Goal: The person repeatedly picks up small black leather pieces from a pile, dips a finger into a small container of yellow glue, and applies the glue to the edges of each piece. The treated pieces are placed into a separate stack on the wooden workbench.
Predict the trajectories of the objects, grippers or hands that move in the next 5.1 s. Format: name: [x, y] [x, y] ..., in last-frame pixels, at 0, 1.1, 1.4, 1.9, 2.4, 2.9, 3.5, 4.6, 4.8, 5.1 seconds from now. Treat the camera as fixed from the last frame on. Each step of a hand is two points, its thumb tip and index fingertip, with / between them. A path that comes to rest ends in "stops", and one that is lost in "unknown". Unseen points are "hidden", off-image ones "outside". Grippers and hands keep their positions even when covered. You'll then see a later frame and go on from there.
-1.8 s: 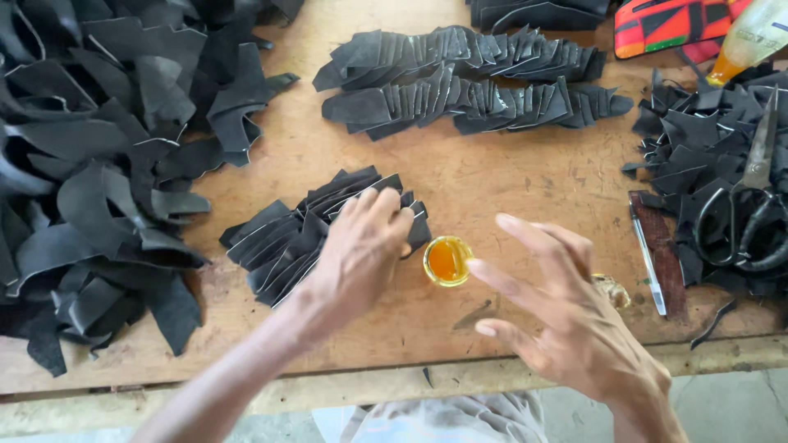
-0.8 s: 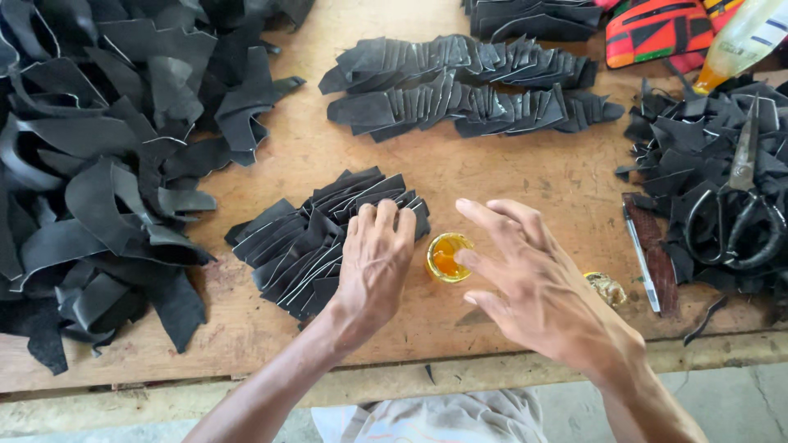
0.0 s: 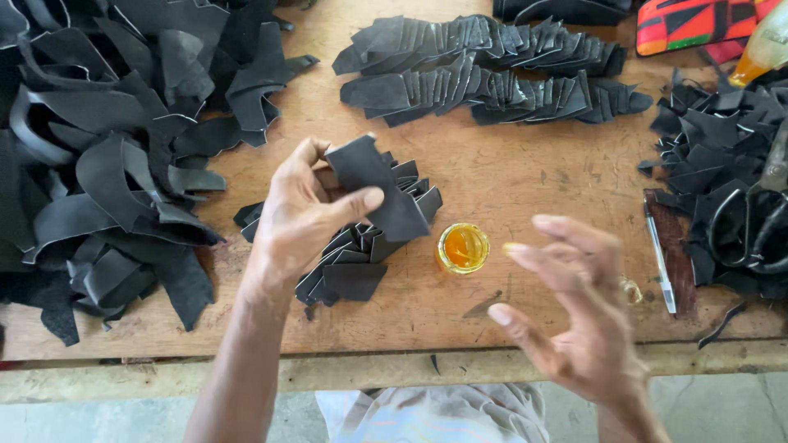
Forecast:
black leather piece with flared end: [378, 188] [408, 217] [408, 216] [421, 230] [431, 220] [469, 298] [365, 105] [377, 89] [366, 86] [366, 86]
left hand: [375, 192]/[356, 160] [415, 228]/[411, 201] [417, 227]/[413, 200] [429, 240]/[424, 211] [425, 232]/[415, 203] [443, 344]/[438, 313] [340, 100]/[363, 84] [362, 99]/[364, 83] [369, 100]/[370, 72] [344, 172]/[340, 170]
right hand: [496, 313]/[515, 254] [468, 275]/[471, 234] [463, 278]/[461, 247] [475, 252]/[490, 194] [461, 293]/[550, 195] [471, 312]/[538, 190] [561, 290]/[627, 211] [540, 300]/[595, 234] [544, 303]/[603, 236] [527, 307]/[581, 239]

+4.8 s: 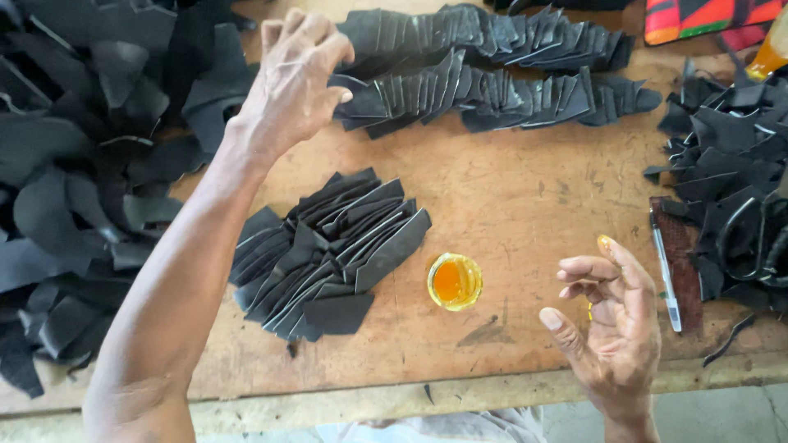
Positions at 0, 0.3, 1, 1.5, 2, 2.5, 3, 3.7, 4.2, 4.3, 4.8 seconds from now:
short black leather piece: [336, 314] [336, 314] [340, 310] [351, 291] [401, 296] [391, 273] [376, 262] [329, 90] [342, 97] [344, 99] [330, 87]
left hand: [349, 95]/[348, 64] [322, 185]/[316, 185] [344, 310]/[340, 291] [355, 288]/[350, 262] [401, 286]/[406, 256] [395, 271]/[399, 236] [370, 254]/[373, 242] [333, 89]/[341, 74] [328, 111]/[350, 92] [325, 114]/[355, 98] [394, 215]/[392, 204]
right hand: [544, 315]/[607, 243] [526, 321]/[584, 249] [468, 310]/[455, 263] [492, 333]/[488, 285] [436, 342]/[437, 269] [415, 363]/[404, 313] [425, 365]/[411, 331] [508, 330]/[526, 280] [538, 323]/[572, 270] [533, 324]/[568, 270] [476, 334]/[462, 272]

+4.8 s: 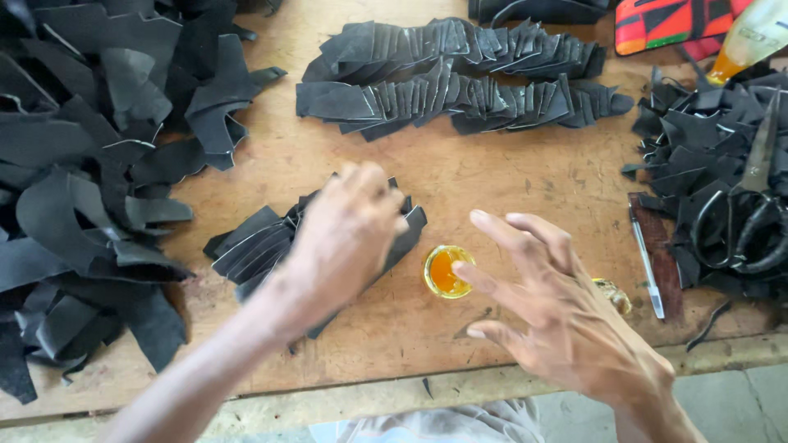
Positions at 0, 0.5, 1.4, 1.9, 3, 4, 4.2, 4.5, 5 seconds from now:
pointed black leather piece: [408, 234] [415, 226] [370, 256] [425, 283] [413, 290] [415, 315] [329, 264] [284, 155] [328, 108]
left hand: [393, 222]/[391, 210] [396, 248]/[407, 226] [366, 252]/[347, 215] [420, 297]/[420, 247] [412, 268]/[430, 244] [415, 294]/[412, 277] [320, 253]/[330, 244] [298, 157]/[308, 152] [328, 137]/[335, 104]
right hand: [477, 335]/[461, 274] [461, 307]/[453, 268] [447, 338]/[478, 257] [445, 308]/[478, 232] [445, 295]/[446, 251] [458, 263]/[468, 196] [478, 277]/[507, 209] [505, 289]/[537, 224] [511, 296]/[543, 233]

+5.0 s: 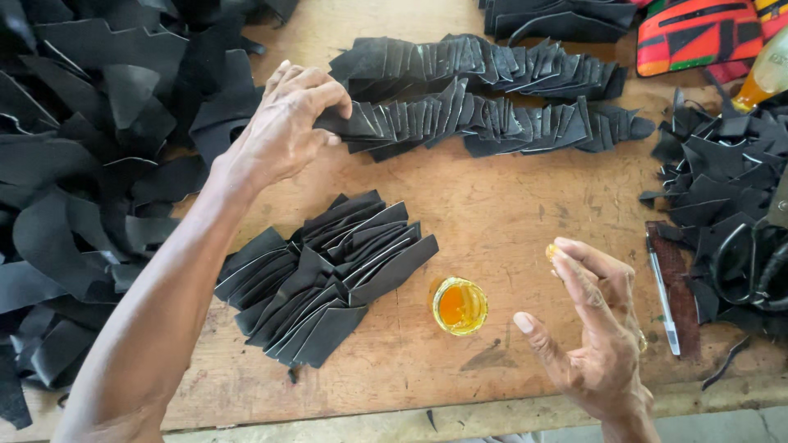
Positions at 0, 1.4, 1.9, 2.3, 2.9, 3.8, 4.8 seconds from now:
small glass jar of yellow glue: [459, 305] [510, 312] [510, 316] [508, 321] [504, 320] [507, 309] [514, 321]
small angular black leather piece: [332, 335] [332, 335] [332, 335] [332, 335] [332, 335] [332, 335] [391, 344]
left hand: [335, 147]/[343, 115] [374, 302]/[328, 215] [362, 290]/[327, 218] [359, 295]/[323, 223] [363, 299]/[329, 228] [369, 198]/[359, 163] [392, 342]/[386, 328]
right hand: [519, 319]/[554, 257] [480, 326]/[547, 251] [472, 338]/[535, 260] [462, 346]/[528, 264] [461, 344]/[524, 265] [464, 323]/[533, 243] [489, 349]/[491, 306]

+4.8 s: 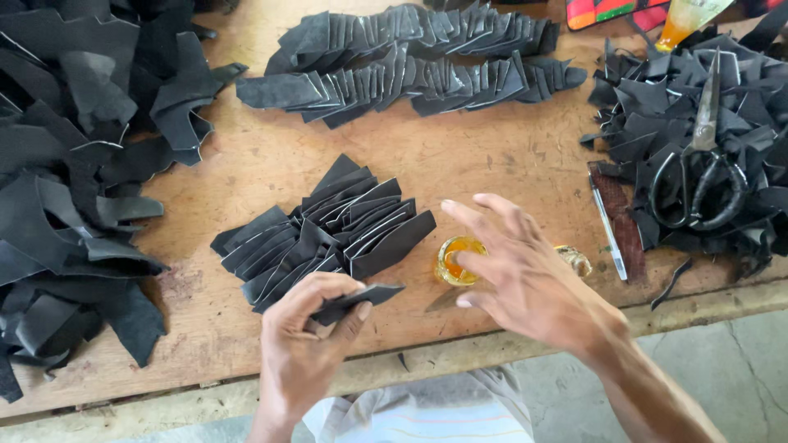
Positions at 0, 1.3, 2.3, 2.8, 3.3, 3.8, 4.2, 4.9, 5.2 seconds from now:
small angular black leather piece: [357, 302] [407, 248] [411, 259] [410, 257] [399, 212] [538, 158] [541, 151] [546, 134] [546, 134]
left hand: [367, 309]/[359, 295] [401, 245]/[404, 223] [408, 254]/[408, 232] [409, 252]/[410, 232] [379, 193]/[377, 197] [529, 187]/[539, 167] [522, 182]/[538, 159] [328, 266]/[333, 251] [342, 314]/[329, 278]
right hand: [461, 308]/[461, 268] [444, 326]/[436, 280] [437, 299]/[432, 239] [435, 296]/[431, 238] [481, 334]/[480, 299] [565, 295]/[591, 256] [573, 205]/[621, 137] [521, 312]/[524, 246] [488, 334]/[477, 275]

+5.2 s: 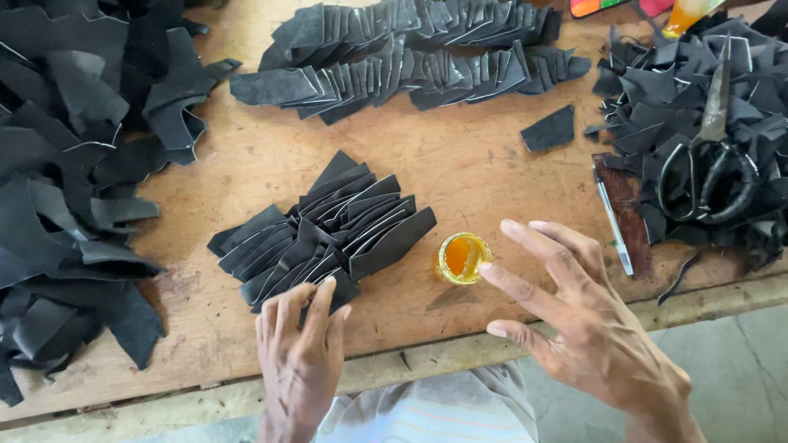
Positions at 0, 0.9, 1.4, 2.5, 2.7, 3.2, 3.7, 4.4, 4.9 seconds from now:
curved black leather piece: [394, 242] [394, 242] [410, 244] [398, 233] [400, 232] [389, 218] [402, 226] [483, 276] [575, 170]
left hand: [344, 314]/[329, 278] [377, 271]/[381, 230] [382, 266]/[386, 252] [412, 246]/[415, 221] [412, 242]/[418, 223] [406, 230]/[401, 211] [417, 241]/[418, 215] [417, 289]/[442, 271] [484, 245]/[496, 210]
right hand: [492, 333]/[480, 273] [487, 333]/[478, 274] [482, 325]/[468, 268] [447, 319]/[452, 240] [437, 322]/[452, 246] [434, 301]/[455, 243] [438, 276]/[448, 216] [483, 284]/[538, 171] [565, 274]/[721, 200]

